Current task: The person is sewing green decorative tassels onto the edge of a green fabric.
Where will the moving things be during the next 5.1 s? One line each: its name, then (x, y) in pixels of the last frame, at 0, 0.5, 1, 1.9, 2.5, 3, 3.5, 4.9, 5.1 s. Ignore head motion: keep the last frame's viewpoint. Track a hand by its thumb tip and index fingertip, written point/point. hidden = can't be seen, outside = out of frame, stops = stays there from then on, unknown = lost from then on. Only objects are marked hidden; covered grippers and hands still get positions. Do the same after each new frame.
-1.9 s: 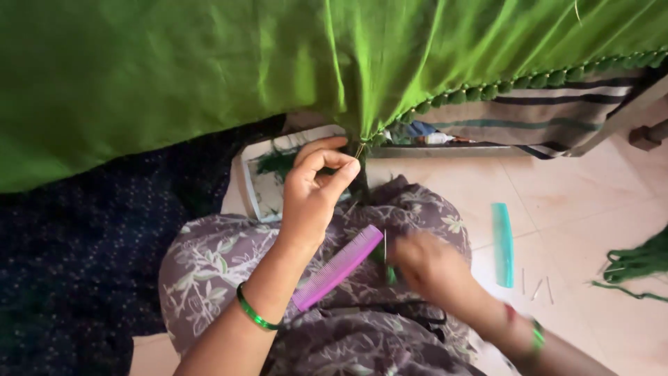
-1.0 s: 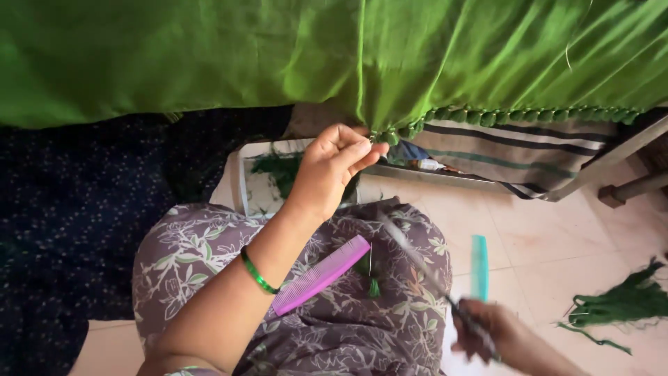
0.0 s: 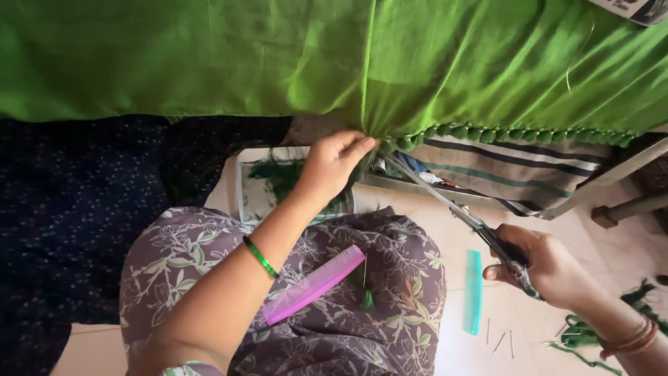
green fabric with tasseled edge: (342, 63) (341, 55) (325, 75) stops
black-handled scissors: (476, 226) (451, 182) (454, 215) (382, 327) stops
long green thread bundle with needle: (357, 180) (355, 188) (333, 190) (238, 274) (467, 194) (518, 328) (378, 336) hidden (455, 325)
left hand: (374, 146)/(375, 146) (366, 159)/(372, 163) (340, 164)/(349, 167) (173, 290)/(190, 290) (285, 194)/(275, 190) (335, 209)/(331, 209) (335, 241)/(329, 228) (319, 207)/(302, 213) (315, 196)/(298, 203)
right hand: (480, 274)/(499, 260) (460, 233)/(490, 205) (462, 262)/(486, 243) (293, 229)/(289, 226) (514, 216)/(514, 211) (570, 323)/(571, 324) (397, 330)/(398, 322) (430, 309)/(428, 304) (458, 294)/(456, 291)

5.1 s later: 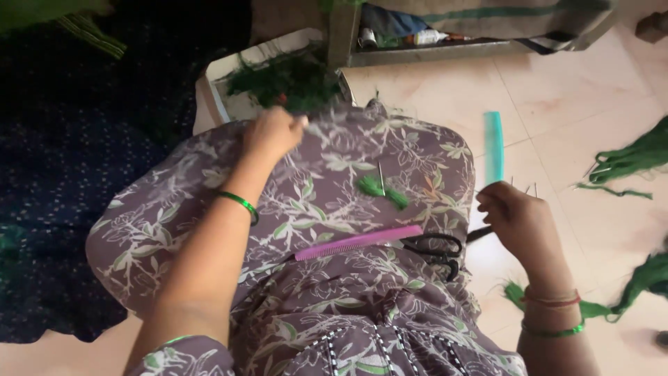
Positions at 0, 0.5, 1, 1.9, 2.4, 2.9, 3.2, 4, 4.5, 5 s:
green fabric with tasseled edge: (31, 15) (31, 15) (31, 15) (31, 15) (31, 15) (31, 15) outside outside outside outside
long green thread bundle with needle: (480, 233) (478, 220) (500, 210) (508, 123) (417, 128) (606, 136) (506, 159) (355, 150) (330, 141) (328, 139)
left hand: (304, 121)/(287, 133) (319, 147)/(309, 146) (311, 178)/(313, 174) (310, 169)/(302, 161) (393, 164)/(375, 161) (323, 113)/(309, 66) (360, 67)/(365, 74) (298, 71)/(314, 58) (314, 99)/(311, 81) (314, 104)/(301, 62)
right hand: (481, 201)/(479, 197) (480, 182)/(478, 177) (536, 173)/(536, 174) (562, 57)/(562, 48) (485, 77)/(479, 75) outside/(661, 139) (619, 98)/(625, 91) (363, 160)/(369, 150) (348, 107)/(342, 109) (357, 107)/(350, 105)

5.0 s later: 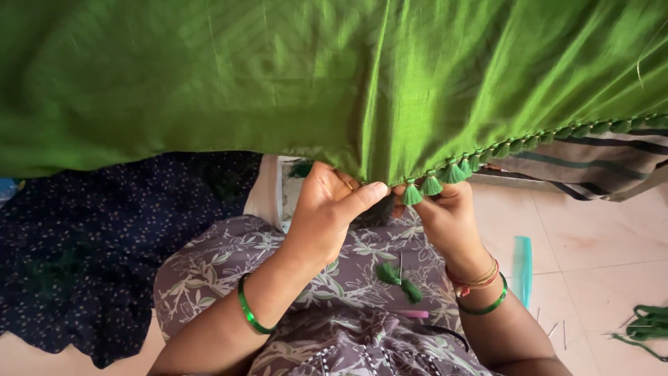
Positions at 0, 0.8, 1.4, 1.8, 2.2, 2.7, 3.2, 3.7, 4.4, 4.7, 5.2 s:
green fabric with tasseled edge: (347, 86) (348, 80) (346, 83) (345, 69) (335, 77) (340, 79) (356, 73) (353, 77) (345, 75) (347, 74) (353, 72)
long green thread bundle with needle: (376, 212) (377, 212) (373, 211) (370, 211) (367, 192) (385, 196) (396, 186) (386, 197) (428, 137) (498, 95) (513, 202)
left hand: (380, 187)/(374, 155) (385, 168)/(394, 202) (393, 163)/(403, 179) (376, 176)/(387, 197) (376, 167)/(392, 185) (381, 175)/(398, 190) (387, 174)/(385, 204) (381, 171)/(393, 180) (376, 157)/(388, 169) (378, 157)/(389, 162) (377, 177)/(387, 169)
right hand: (404, 191)/(399, 189) (391, 196)/(386, 192) (399, 202)/(383, 199) (403, 199)/(414, 177) (393, 172)/(398, 176) (432, 157)/(437, 160) (437, 157)/(442, 160) (439, 146)/(434, 155) (527, 66)/(541, 73) unknown

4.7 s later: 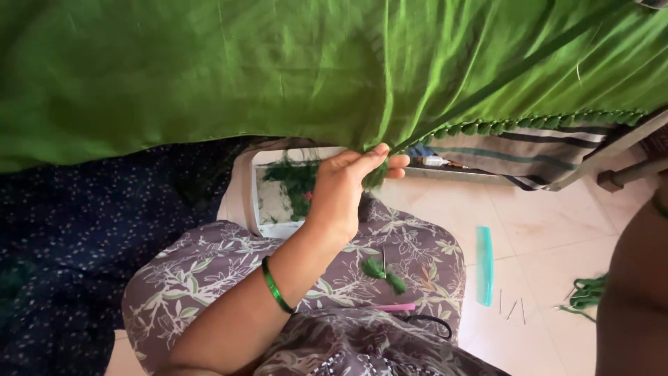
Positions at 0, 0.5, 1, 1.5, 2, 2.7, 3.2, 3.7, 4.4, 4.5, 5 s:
green fabric with tasseled edge: (350, 71) (354, 69) (347, 71) (351, 112) (351, 104) (351, 93) (351, 69) (345, 57) (350, 63) (348, 61) (338, 63)
pink comb: (395, 307) (395, 307) (395, 307) (395, 307) (395, 307) (415, 247) (457, 160) (456, 183) (449, 167) (443, 182) (356, 279)
long green thread bundle with needle: (491, 88) (507, 184) (364, 212) (376, 182) (381, 180) (387, 178) (367, 190) (377, 176) (369, 200) (379, 179) (372, 171)
left hand: (381, 151)/(391, 154) (379, 170)/(389, 162) (374, 164)/(388, 166) (373, 160)/(371, 152) unknown

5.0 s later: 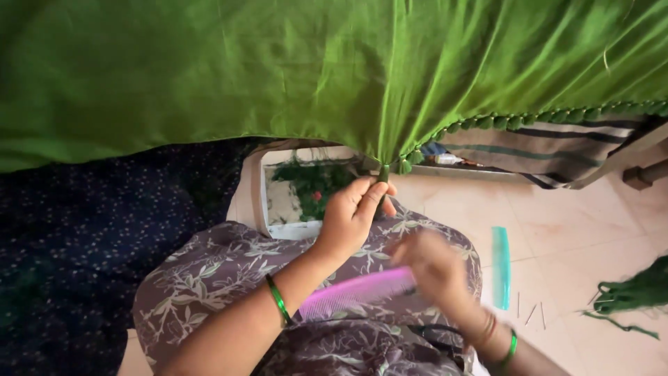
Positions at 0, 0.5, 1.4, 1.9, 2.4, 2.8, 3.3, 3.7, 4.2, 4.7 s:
green fabric with tasseled edge: (353, 71) (379, 74) (362, 72) (393, 78) (372, 80) (376, 83) (373, 76) (361, 80) (360, 87) (368, 85)
long green thread bundle with needle: (382, 183) (384, 221) (381, 209) (398, 203) (394, 215) (386, 214) (386, 212) (383, 211) (378, 221) (371, 225)
left hand: (384, 188)/(390, 193) (401, 189)/(400, 180) (396, 176)/(388, 180) (410, 199)/(397, 193) (397, 183)/(402, 188) (398, 184)/(392, 187) (388, 174)/(396, 179) (389, 174)/(398, 179) (390, 180)/(400, 184) (394, 177)/(398, 183)
right hand: (383, 284)/(379, 268) (418, 182)/(403, 190) (396, 194)/(392, 184) (415, 179)/(403, 180) (436, 195)/(428, 195) (598, 123)/(596, 120) (468, 241)/(461, 242) (513, 227)/(510, 225) (406, 245)/(403, 204) (418, 223)/(417, 217)

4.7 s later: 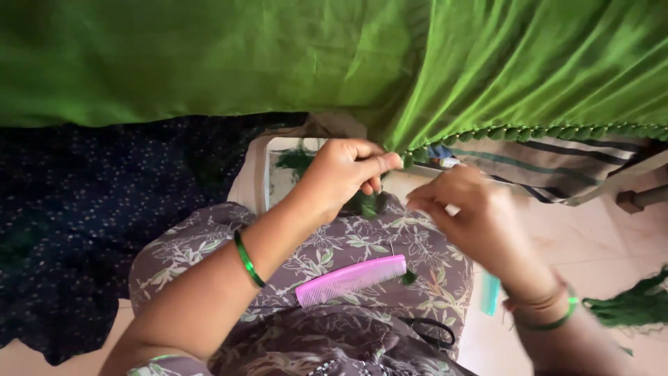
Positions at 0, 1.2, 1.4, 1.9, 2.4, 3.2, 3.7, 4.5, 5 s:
green fabric with tasseled edge: (371, 61) (360, 41) (365, 47) (366, 49) (376, 45) (375, 31) (386, 43) (386, 49) (398, 51)
long green thread bundle with needle: (367, 204) (366, 193) (363, 193) (361, 198) (367, 193) (376, 153) (382, 186) (391, 187) (395, 180)
left hand: (393, 156)/(396, 162) (388, 159)/(387, 158) (384, 159)/(386, 160) (385, 160)/(387, 162) (386, 161)/(389, 161) (388, 154)/(387, 146) (389, 161)/(389, 153) (404, 165)/(401, 160) (398, 151)/(392, 148)
right hand: (415, 201)/(414, 194) (402, 148)/(399, 130) (408, 162)/(409, 148) (410, 163)/(410, 154) (425, 167)/(419, 163) (407, 126)/(401, 114) (431, 175)/(417, 167) (425, 152)/(427, 150) (421, 156)/(419, 162)

